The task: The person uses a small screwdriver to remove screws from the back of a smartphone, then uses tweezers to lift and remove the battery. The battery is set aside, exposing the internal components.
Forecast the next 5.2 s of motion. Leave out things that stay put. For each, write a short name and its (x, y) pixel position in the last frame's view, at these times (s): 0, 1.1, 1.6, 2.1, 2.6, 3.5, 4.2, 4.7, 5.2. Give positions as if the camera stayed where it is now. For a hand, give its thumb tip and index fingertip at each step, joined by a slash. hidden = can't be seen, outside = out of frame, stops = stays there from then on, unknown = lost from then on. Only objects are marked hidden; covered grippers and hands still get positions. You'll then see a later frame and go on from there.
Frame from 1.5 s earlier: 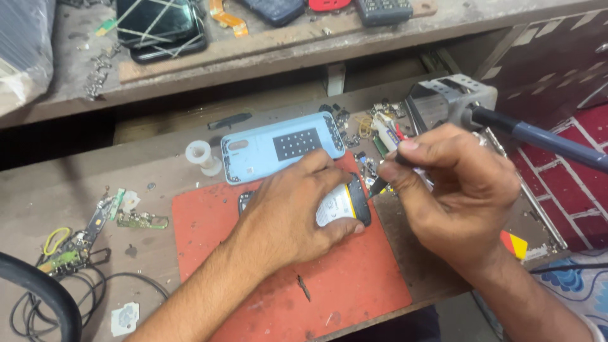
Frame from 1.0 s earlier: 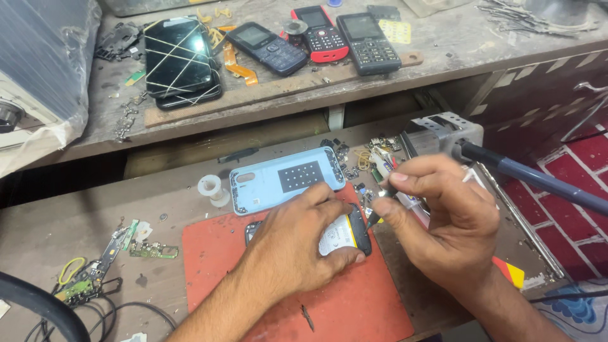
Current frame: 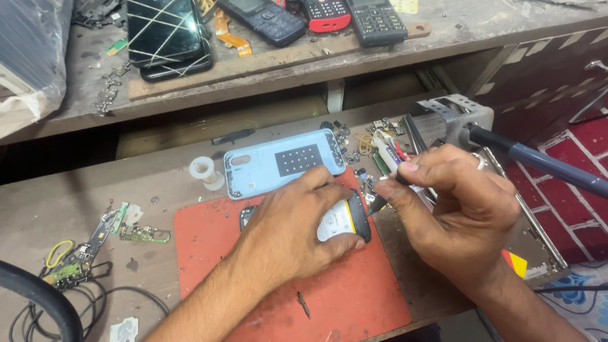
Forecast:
opened black smartphone with exposed battery: (324, 223) (323, 221) (323, 222) (323, 223) (321, 221) (263, 225) (307, 224) stops
small black and teal screwdriver: (391, 187) (385, 189) (396, 182) (390, 187) (391, 185) (399, 184) (425, 172) (421, 169) (402, 195)
left hand: (359, 249)/(344, 201) (360, 251)/(345, 200) (359, 250)/(343, 199) (360, 250)/(345, 197) (352, 243)/(346, 197) (365, 229)/(365, 215) (302, 161)/(297, 160) (280, 228)/(284, 195) (281, 248)/(278, 201)
right hand: (385, 185)/(408, 176) (389, 195)/(400, 170) (391, 190)/(418, 162) (387, 184)/(401, 155) (403, 186)/(419, 152) (397, 191)/(414, 148) (428, 172)/(459, 137) (417, 176)/(457, 130) (394, 212)/(434, 162)

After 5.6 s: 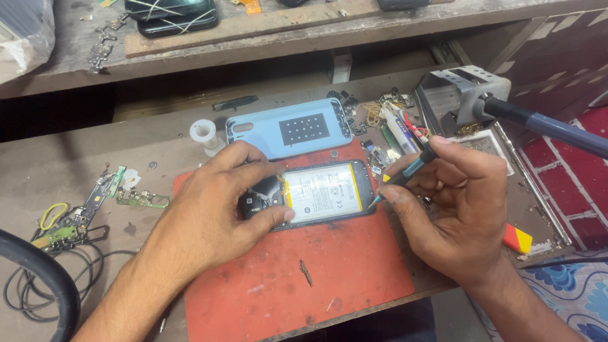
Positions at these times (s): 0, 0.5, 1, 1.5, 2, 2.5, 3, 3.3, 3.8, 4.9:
opened black smartphone with exposed battery: (310, 195) (311, 195) (310, 195) (309, 197) (311, 195) (311, 195) (310, 195) (310, 195) (310, 194) (352, 191)
small black and teal screwdriver: (407, 173) (404, 189) (400, 186) (394, 195) (383, 195) (388, 192) (389, 183) (393, 181) (395, 178) (411, 178)
left hand: (284, 218)/(281, 170) (285, 217)/(282, 173) (283, 219)/(281, 172) (283, 219)/(279, 173) (289, 216)/(281, 177) (287, 218)/(281, 174) (285, 217)/(281, 174) (285, 218)/(281, 174) (286, 216)/(283, 173) (337, 212)/(359, 192)
right hand: (397, 192)/(439, 146) (386, 206)/(434, 172) (390, 203)/(420, 163) (387, 208)/(414, 184) (381, 203)/(396, 186) (397, 195)/(406, 174) (399, 193)/(410, 166) (399, 183)/(411, 159) (404, 182)/(408, 149) (402, 192)/(422, 148)

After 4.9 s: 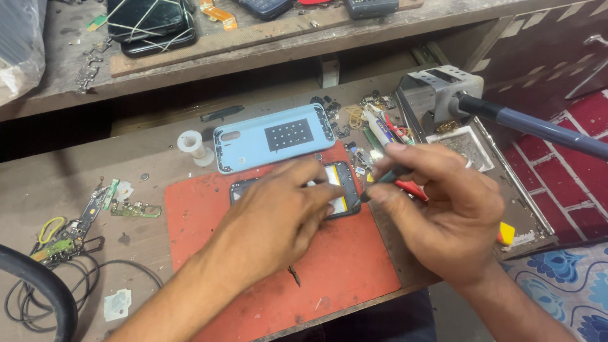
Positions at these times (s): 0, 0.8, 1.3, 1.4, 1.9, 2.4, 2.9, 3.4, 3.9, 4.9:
opened black smartphone with exposed battery: (333, 193) (278, 195) (257, 198) (257, 198) (257, 198) (297, 199) (292, 198) (294, 197) (299, 192) (287, 201)
small black and teal screwdriver: (387, 178) (415, 172) (432, 166) (433, 165) (436, 163) (422, 157) (376, 164) (358, 167) (371, 169) (417, 150)
left hand: (319, 214)/(340, 194) (342, 219)/(344, 208) (353, 184)/(340, 171) (339, 153)/(319, 147) (293, 140)/(292, 139) (250, 207)/(248, 173) (251, 242)/(242, 178) (258, 238)/(258, 173) (265, 231)/(274, 168) (284, 178)/(288, 165)
right hand: (380, 191)/(394, 148) (418, 175)/(443, 142) (438, 167)/(474, 128) (436, 162)/(464, 129) (449, 160)/(477, 139) (425, 153)/(450, 122) (383, 157)/(403, 116) (360, 160)/(366, 117) (342, 186)/(340, 158) (439, 118)/(403, 143)

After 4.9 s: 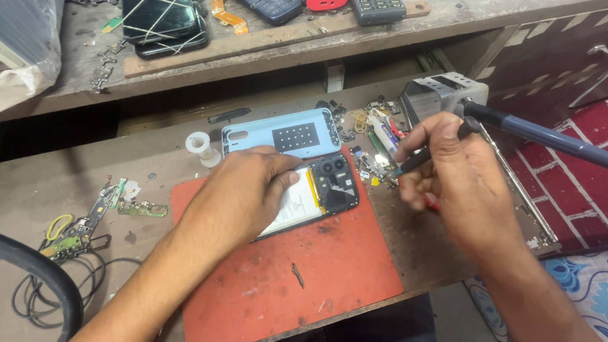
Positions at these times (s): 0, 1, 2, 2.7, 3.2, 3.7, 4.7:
small black and teal screwdriver: (427, 152) (392, 152) (389, 161) (375, 182) stops
left hand: (294, 176)/(298, 164) (305, 225)/(301, 168) stops
right hand: (450, 121)/(413, 145) (380, 173)/(418, 111) (377, 184)/(412, 126) (379, 197)/(391, 161) (389, 175)/(402, 149) (384, 180)/(394, 159) (386, 178)/(393, 160)

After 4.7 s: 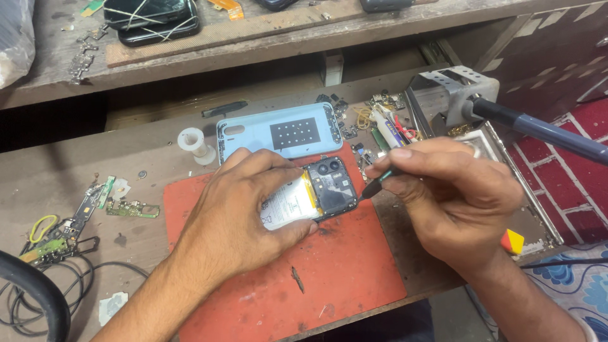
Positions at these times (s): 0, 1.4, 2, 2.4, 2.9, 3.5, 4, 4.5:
small black and teal screwdriver: (382, 178) (390, 175) (395, 177) (397, 179) (395, 173) (394, 178) (385, 175) (388, 171)
right hand: (389, 176)/(398, 158) (388, 177)/(418, 147) (393, 189)/(431, 153) (392, 190)/(432, 152) (397, 181)/(421, 142) (393, 184)/(422, 150) (385, 179)/(404, 143) (396, 177)/(415, 134)

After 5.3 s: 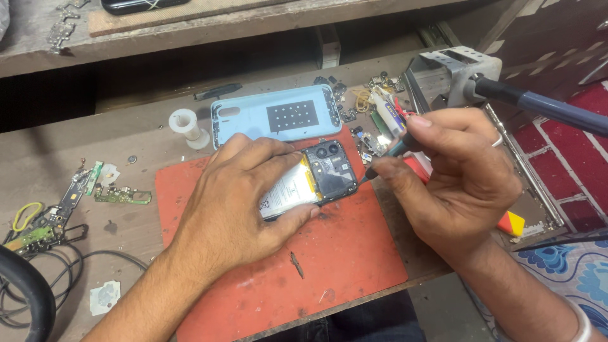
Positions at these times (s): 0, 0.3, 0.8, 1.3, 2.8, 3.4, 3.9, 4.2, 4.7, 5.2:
opened black smartphone with exposed battery: (291, 187) (292, 186) (292, 185) (292, 186) (293, 186) (292, 185) (292, 186) (300, 185) (275, 181) (286, 183)
small black and teal screwdriver: (391, 154) (389, 156) (392, 153) (387, 151) (388, 150) (386, 151) (387, 151) (399, 146) (430, 126) (428, 126)
left hand: (308, 216)/(297, 156) (306, 214)/(296, 155) (307, 216)/(298, 154) (309, 216)/(299, 156) (309, 215)/(298, 155) (307, 214)/(297, 154) (307, 215)/(298, 154) (320, 211)/(311, 162) (354, 194)/(354, 187) (357, 199)/(351, 186)
right hand: (389, 159)/(415, 121) (397, 161)/(413, 123) (388, 157)/(416, 124) (391, 158)/(413, 122) (380, 163)/(408, 113) (392, 159)/(406, 116) (384, 156)/(408, 109) (407, 149)/(427, 109) (432, 128)/(468, 86) (431, 129)/(465, 89)

